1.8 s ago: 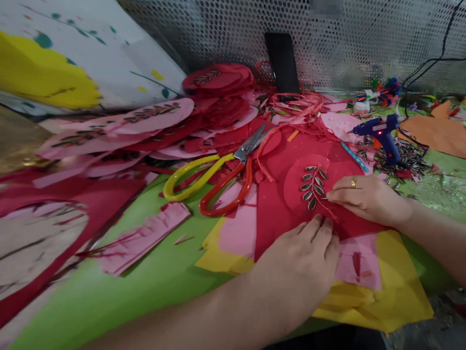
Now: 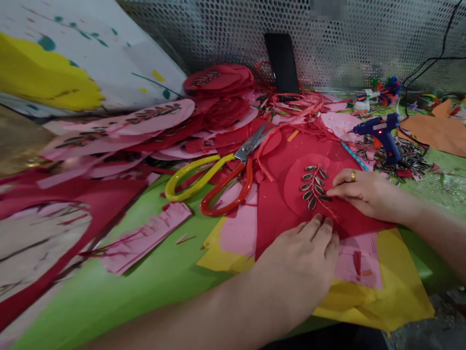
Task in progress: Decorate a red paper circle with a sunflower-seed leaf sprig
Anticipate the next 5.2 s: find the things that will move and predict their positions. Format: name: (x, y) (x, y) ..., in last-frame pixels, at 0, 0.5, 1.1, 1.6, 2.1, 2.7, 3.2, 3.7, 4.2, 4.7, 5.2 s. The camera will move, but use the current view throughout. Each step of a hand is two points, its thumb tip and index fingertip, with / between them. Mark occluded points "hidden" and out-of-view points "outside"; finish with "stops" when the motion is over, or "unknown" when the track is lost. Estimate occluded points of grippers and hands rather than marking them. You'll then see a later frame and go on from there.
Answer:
striped sunflower seed: hidden hidden hidden hidden hidden hidden (401, 134) (389, 127) (329, 182) (348, 161) (365, 153)
left hand: (328, 260)/(334, 239) (321, 256)/(333, 238) (333, 239)/(329, 233) (329, 240)/(331, 233) (326, 242)/(330, 234) (328, 239)/(331, 231) (323, 240)/(331, 234) (327, 241)/(333, 234) (330, 200)/(327, 199) (321, 191)/(315, 198) (313, 189)/(307, 197)
right hand: (342, 192)/(324, 198) (339, 198)/(323, 201) (399, 147)/(394, 142) (399, 149)/(392, 147) (404, 137)/(399, 134) (407, 138)/(400, 132) (402, 139)/(400, 136) (393, 133)/(389, 128) (330, 190)/(329, 184) (351, 158)/(348, 163) (368, 154)/(369, 158)

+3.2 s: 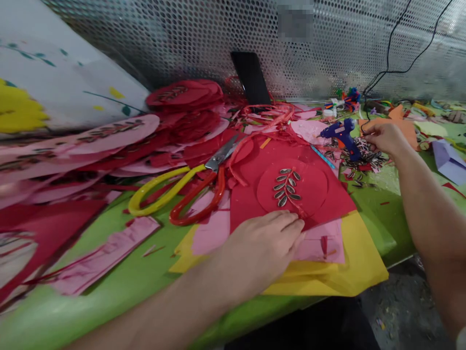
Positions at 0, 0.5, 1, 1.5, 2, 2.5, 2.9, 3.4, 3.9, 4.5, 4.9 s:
blue hot glue gun: (341, 131) (341, 131) (341, 131) (341, 131) (341, 131) (341, 131) (341, 131) (345, 129) (343, 136) (345, 118) (352, 114)
striped sunflower seed: (363, 135) (346, 130) (294, 181) (313, 162) (330, 154) (301, 197) (303, 207) (316, 227) (318, 230) (321, 233) (321, 234)
striped sunflower seed: hidden hidden hidden hidden hidden (303, 210) (308, 221) (320, 242) (320, 242) hidden hidden
left hand: (294, 234)/(303, 229) (297, 233)/(304, 229) (297, 197)/(295, 197) (288, 190)/(284, 197) (279, 189)/(275, 197) (291, 208)/(292, 218) (297, 218)/(296, 229) (297, 243)/(306, 248) (297, 244)/(308, 249) (305, 253)/(312, 252) (307, 252)/(313, 251)
right hand: (364, 140)/(362, 137) (350, 135)/(346, 131) (292, 187)/(294, 183) (315, 159)/(315, 164) (333, 154)/(335, 158) (305, 199)/(305, 204) (314, 195)/(310, 192) (343, 140)/(354, 127) (347, 144)/(352, 132) (351, 134)/(355, 122) (346, 135)/(352, 132)

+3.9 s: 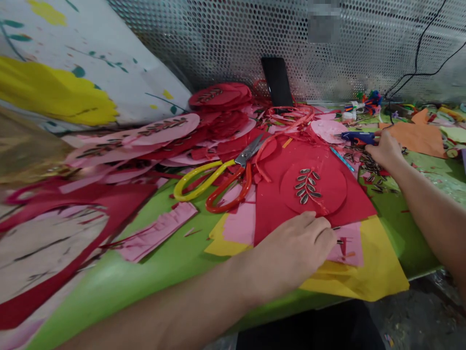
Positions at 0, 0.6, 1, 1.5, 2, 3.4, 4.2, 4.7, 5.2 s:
blue hot glue gun: (363, 139) (367, 121) (375, 117) (353, 171) hidden (346, 180) (345, 182) (344, 180) (345, 178)
left hand: (317, 240)/(326, 247) (324, 250)/(329, 250) (326, 250)/(331, 250) (331, 257)/(335, 255) stops
right hand: (366, 147)/(372, 135) (372, 137)/(377, 125) (368, 138)/(374, 135) (356, 190)/(353, 181) unknown

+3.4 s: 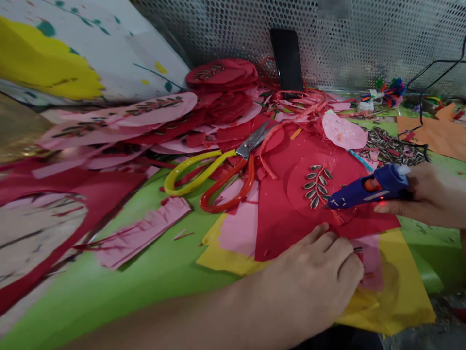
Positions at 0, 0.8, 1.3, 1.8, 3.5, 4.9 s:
blue hot glue gun: (373, 187) (372, 190) (372, 188) (371, 184) (377, 131) (387, 133)
striped sunflower seed: (358, 250) (358, 250) (357, 249) (357, 249) (339, 212) (340, 199)
left hand: (348, 276)/(349, 271) (348, 275)/(349, 271) (347, 273)/(348, 271) (346, 275)/(349, 271) (334, 227)/(332, 237) (340, 198)/(331, 206)
right hand: (375, 208)/(410, 210) (378, 207)/(409, 210) (378, 206)/(410, 209) (377, 205)/(399, 208) (369, 142)/(397, 108) (353, 201)/(338, 196)

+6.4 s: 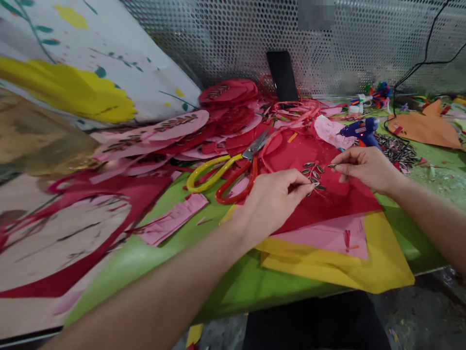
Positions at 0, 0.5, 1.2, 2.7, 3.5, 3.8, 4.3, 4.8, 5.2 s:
blue hot glue gun: (363, 129) (363, 129) (363, 129) (363, 129) (364, 131) (373, 121) (360, 152) (357, 168) (355, 169)
striped sunflower seed: (331, 166) (329, 173) (328, 176) (322, 188) (312, 196) stops
left hand: (310, 186)/(310, 192) (298, 203)/(304, 207) (299, 205)/(305, 209) (321, 189)/(318, 197) (317, 238)/(325, 233) (316, 236)/(323, 233) (317, 237)/(322, 234) stops
right hand: (334, 169)/(331, 168) (335, 176)/(329, 177) (334, 177)/(328, 178) (328, 190)/(321, 192) (359, 147)/(370, 148) (365, 140)/(368, 138) (358, 171)/(359, 166) (355, 185)/(351, 180) (353, 185)/(351, 183)

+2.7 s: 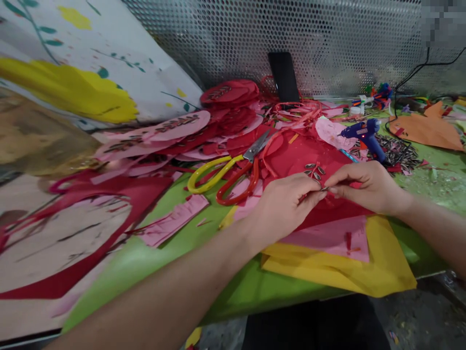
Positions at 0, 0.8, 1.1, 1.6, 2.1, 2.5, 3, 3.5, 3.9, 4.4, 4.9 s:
blue hot glue gun: (365, 131) (365, 132) (374, 122) (361, 153) (357, 170) (356, 170) (360, 170) (357, 171) (360, 171) stops
striped sunflower seed: (323, 190) (313, 197) stops
left hand: (323, 191)/(319, 198) (318, 239)/(326, 235) (317, 238)/(324, 235) stops
right hand: (329, 192)/(323, 193) (360, 149)/(371, 149) (366, 141)/(369, 139) (359, 173)/(360, 167) (357, 187)/(352, 181) (354, 187)/(352, 184) (357, 186)/(354, 184) (354, 188)/(356, 186) (357, 190)/(355, 185) (356, 188)/(358, 186) (359, 189)/(353, 183)

